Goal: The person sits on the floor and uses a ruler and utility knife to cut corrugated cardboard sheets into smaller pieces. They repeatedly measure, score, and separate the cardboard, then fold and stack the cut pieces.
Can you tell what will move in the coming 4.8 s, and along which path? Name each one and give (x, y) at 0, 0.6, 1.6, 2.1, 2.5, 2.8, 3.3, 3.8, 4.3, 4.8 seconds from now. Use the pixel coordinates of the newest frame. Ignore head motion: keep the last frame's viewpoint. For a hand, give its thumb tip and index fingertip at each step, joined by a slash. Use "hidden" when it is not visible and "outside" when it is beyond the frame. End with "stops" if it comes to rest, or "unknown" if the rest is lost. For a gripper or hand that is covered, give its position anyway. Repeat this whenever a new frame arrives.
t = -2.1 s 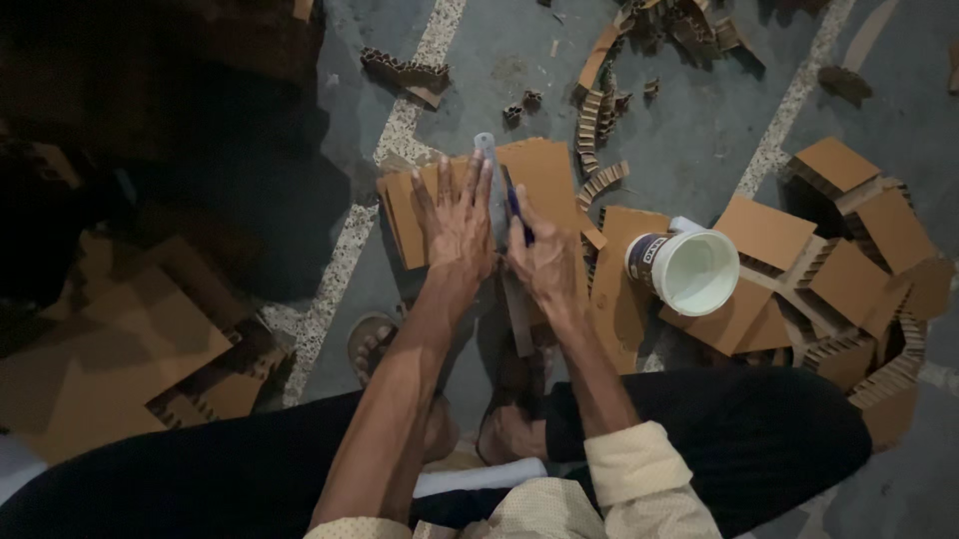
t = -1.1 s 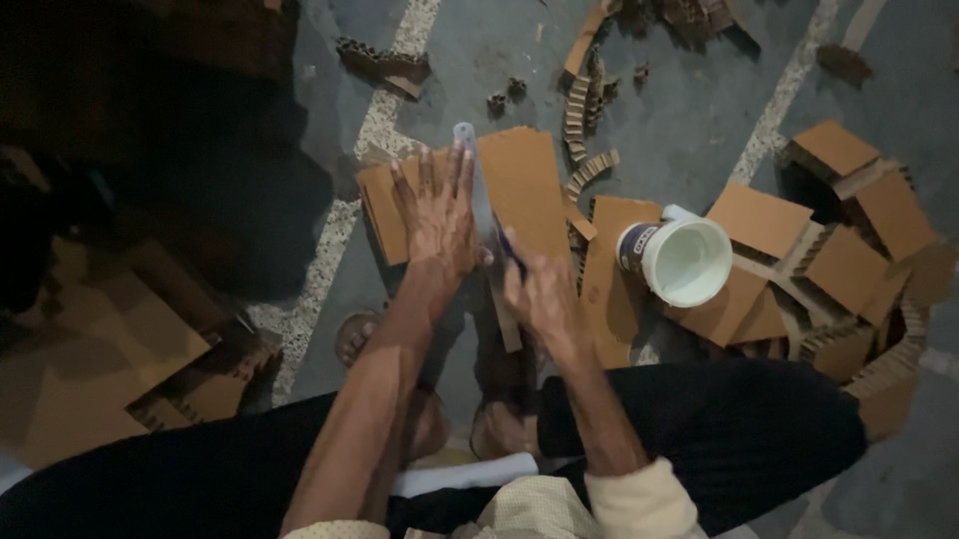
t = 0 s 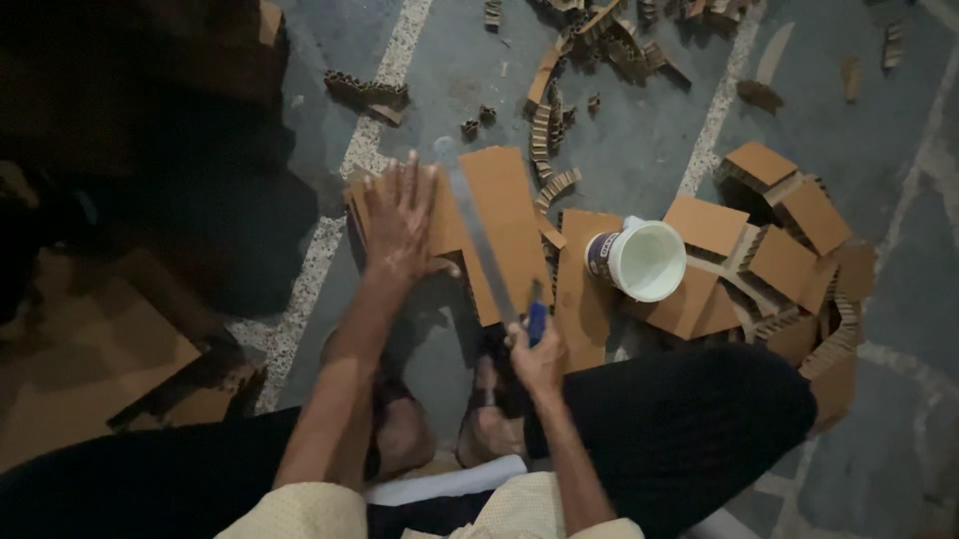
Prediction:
steel ruler: (482, 244) (508, 224) (510, 192) (504, 177) (509, 211) (506, 219) (507, 218) (507, 218) (502, 228) (499, 211)
blue utility knife: (536, 319) (497, 259) (469, 192) (462, 185) (480, 240) (504, 309) (511, 334) (506, 341) (516, 373) (445, 209)
L-shaped honeycomb cardboard piece: (477, 217) (461, 211) (448, 214) (448, 217) (457, 214) (462, 211) (461, 208) (464, 209) (454, 209) (436, 218)
left hand: (457, 274)/(431, 169) (431, 263)/(422, 172) (433, 265)/(423, 176) (433, 267)/(423, 177) (435, 259)/(424, 176) (430, 254)/(420, 170) (423, 257)/(419, 172) (431, 253)/(417, 170) (424, 259)/(414, 172) (423, 254)/(408, 171)
right hand: (516, 325)/(525, 326) (494, 274)/(507, 234) (477, 208)/(471, 176) (473, 190)/(462, 168) (485, 243)/(476, 216) (506, 314)/(499, 285) (517, 351)/(512, 317) (507, 357)/(504, 321) (524, 386)/(513, 358) (443, 212)/(445, 179)

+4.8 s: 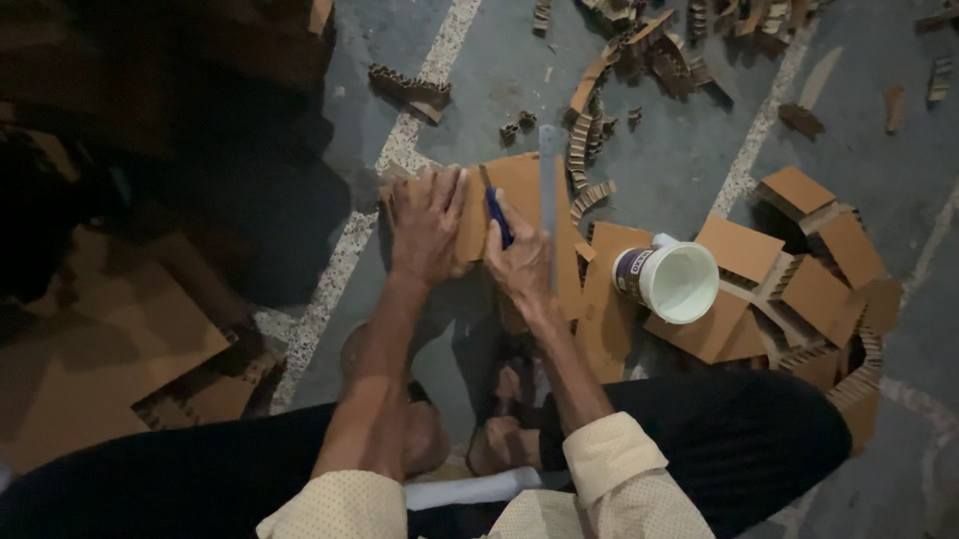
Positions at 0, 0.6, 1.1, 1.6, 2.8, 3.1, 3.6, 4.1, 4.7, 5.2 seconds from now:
steel ruler: (550, 222) (550, 229) (547, 226) (546, 232) (535, 203) (534, 185) (534, 173) (536, 199) (537, 205) (527, 205)
blue utility knife: (498, 214) (488, 191) (502, 261) (558, 320) (533, 255) (525, 210) (522, 191) (516, 255) (554, 270) (532, 272)
L-shaped honeycomb cardboard piece: (479, 222) (473, 220) (484, 214) (496, 211) (486, 217) (486, 220) (486, 220) (488, 215) (497, 222) (498, 220)
left hand: (462, 256)/(459, 172) (455, 266)/(460, 172) (455, 261)/(456, 169) (457, 258)/(455, 168) (483, 336)/(484, 248) (487, 338)/(488, 247) (487, 336)/(491, 247) (487, 331)/(489, 246) (512, 260)/(502, 188) (513, 258)/(510, 169)
right hand: (496, 217)/(501, 185) (493, 191)/(489, 175) (509, 279)/(509, 259) (542, 320)/(571, 316) (530, 268)/(545, 240) (521, 209)/(530, 190) (520, 196)/(524, 181) (518, 263)/(520, 249) (539, 263)/(558, 258) (522, 269)/(533, 254)

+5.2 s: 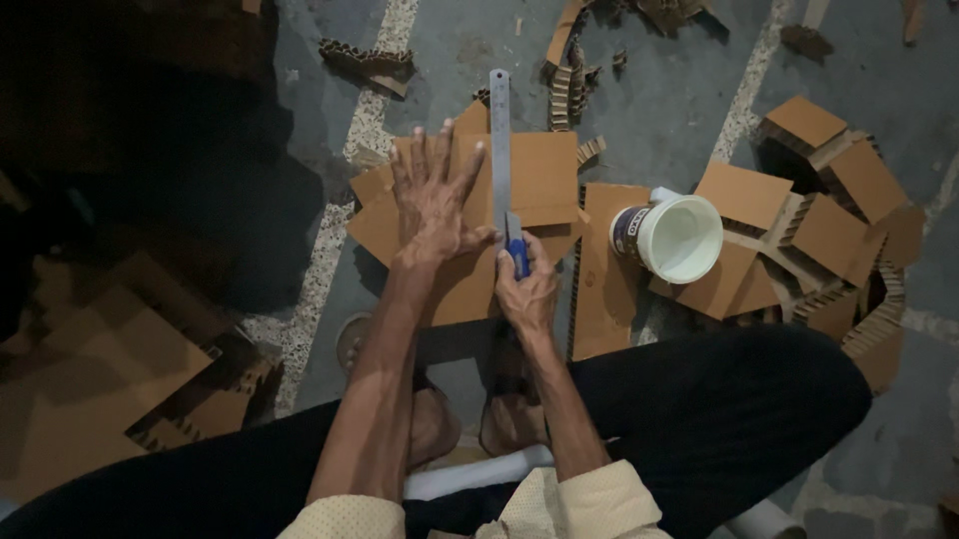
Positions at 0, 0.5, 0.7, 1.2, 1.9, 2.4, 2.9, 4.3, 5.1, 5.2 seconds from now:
steel ruler: (502, 183) (502, 181) (504, 182) (501, 182) (500, 180) (499, 182) (505, 193) (507, 200) (553, 172) (555, 165)
blue utility knife: (517, 253) (518, 253) (518, 253) (518, 253) (517, 253) (517, 253) (537, 250) (538, 273) (559, 222) (542, 199)
left hand: (496, 241)/(480, 145) (495, 241)/(481, 143) (495, 241)/(479, 144) (494, 243)/(478, 143) (497, 243)/(491, 150) (498, 243)/(494, 152) (494, 247)/(498, 152) (495, 239)/(496, 151) (479, 327)/(490, 215) (481, 324)/(490, 216)
right hand: (505, 252)/(516, 234) (505, 252)/(518, 232) (506, 252)/(517, 234) (505, 254)/(517, 236) (504, 250)/(515, 233) (503, 252)/(516, 235) (527, 260)/(544, 231) (529, 278)/(543, 256) (555, 232)/(568, 202) (539, 207)/(549, 177)

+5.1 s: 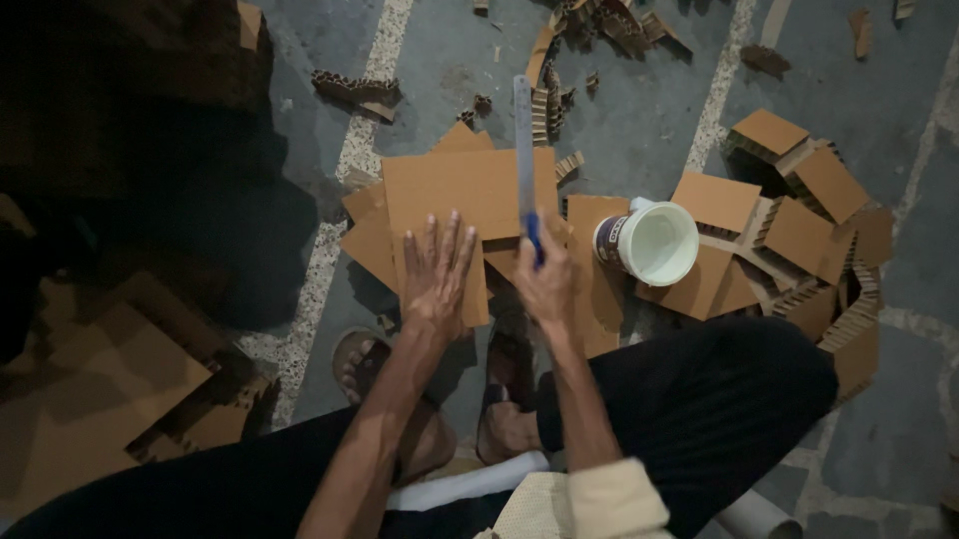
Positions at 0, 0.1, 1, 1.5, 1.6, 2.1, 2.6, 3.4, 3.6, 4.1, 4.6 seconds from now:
steel ruler: (526, 187) (527, 181) (523, 159) (519, 183) (516, 188) (499, 180) (504, 170) (524, 185) (521, 191) (534, 202) (498, 208)
blue utility knife: (533, 234) (516, 212) (504, 178) (505, 232) (502, 235) (492, 204) (482, 185) (491, 234) (501, 268) (551, 261) (521, 220)
L-shaped honeycomb cardboard piece: (457, 210) (459, 210) (456, 211) (455, 208) (454, 210) (452, 211) (450, 207) (455, 205) (454, 207) (443, 221) (405, 252)
left hand: (462, 337)/(469, 229) (464, 335)/(469, 231) (483, 345)/(470, 228) (480, 341)/(467, 227) (477, 343)/(466, 228) (471, 333)/(468, 227) (475, 340)/(463, 231) (463, 324)/(467, 229) (468, 294)/(471, 211) (410, 303)/(400, 305) (409, 347)/(404, 328)
right hand: (530, 243)/(542, 215) (514, 220)/(522, 192) (506, 181)/(515, 179) (508, 238)/(507, 219) (504, 240)/(502, 217) (488, 209)/(495, 180) (481, 191)/(486, 165) (495, 240)/(501, 236) (510, 279)/(510, 254) (533, 272)/(551, 251) (537, 240)/(557, 209)

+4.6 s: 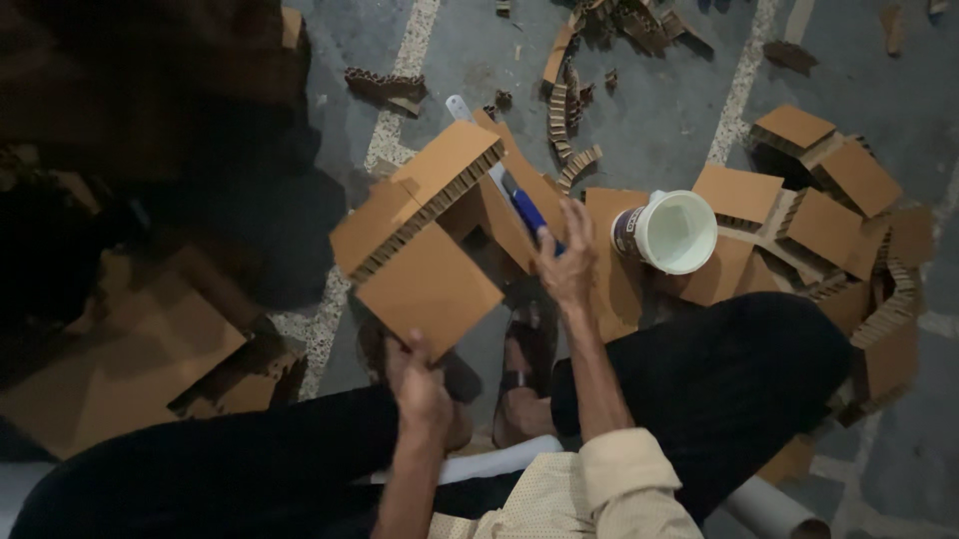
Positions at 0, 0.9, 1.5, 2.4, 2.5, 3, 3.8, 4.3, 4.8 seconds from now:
L-shaped honeycomb cardboard piece: (415, 240) (465, 357) (461, 378) (512, 365) (507, 365) (516, 363) (503, 400) (494, 409) (486, 395)
long cardboard strip: hidden hidden hidden hidden hidden (509, 377) (521, 331) (491, 351) (554, 315)
left hand: (417, 329)/(415, 314) (428, 381)/(425, 352) (446, 403)/(428, 369) (492, 446)/(473, 392) (505, 442)/(496, 413) (513, 441)/(500, 417) (519, 439)/(506, 397) (495, 443)/(483, 403) (474, 450)/(461, 403)
right hand: (543, 229)/(563, 200) (580, 322)/(569, 273) (551, 333)/(530, 354) (517, 407)/(492, 370) (507, 422)/(490, 370) (510, 381)/(500, 360) (517, 359)/(523, 323) (558, 377)/(537, 347) (602, 367)/(599, 329)

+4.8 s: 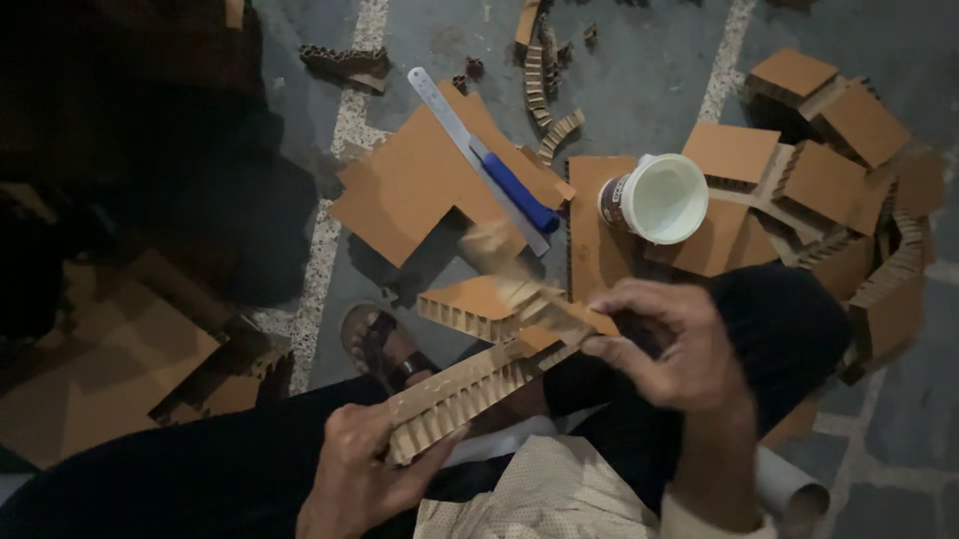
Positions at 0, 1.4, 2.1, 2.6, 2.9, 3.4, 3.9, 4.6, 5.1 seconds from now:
L-shaped honeycomb cardboard piece: (468, 377) (469, 400) (481, 391) (494, 376) (499, 338) (498, 329) (488, 349) (490, 353) (490, 333)
short cardboard strip: hidden (529, 325) (654, 210) hidden hidden hidden hidden hidden hidden
left hand: (456, 433)/(442, 386) (453, 462)/(440, 421) (433, 475)/(410, 429) (506, 403)/(485, 342) (478, 361)/(452, 318) (486, 396)/(467, 373) (529, 435)/(501, 393) (526, 417)/(515, 361) (507, 403)/(495, 367)
right hand: (587, 344)/(583, 305) (562, 327)/(548, 300) (620, 261)/(625, 242) (502, 397)/(488, 298) (534, 359)/(549, 309) (546, 302)/(546, 263) (523, 369)/(514, 327) (513, 329)/(517, 324) (542, 342)/(531, 317)

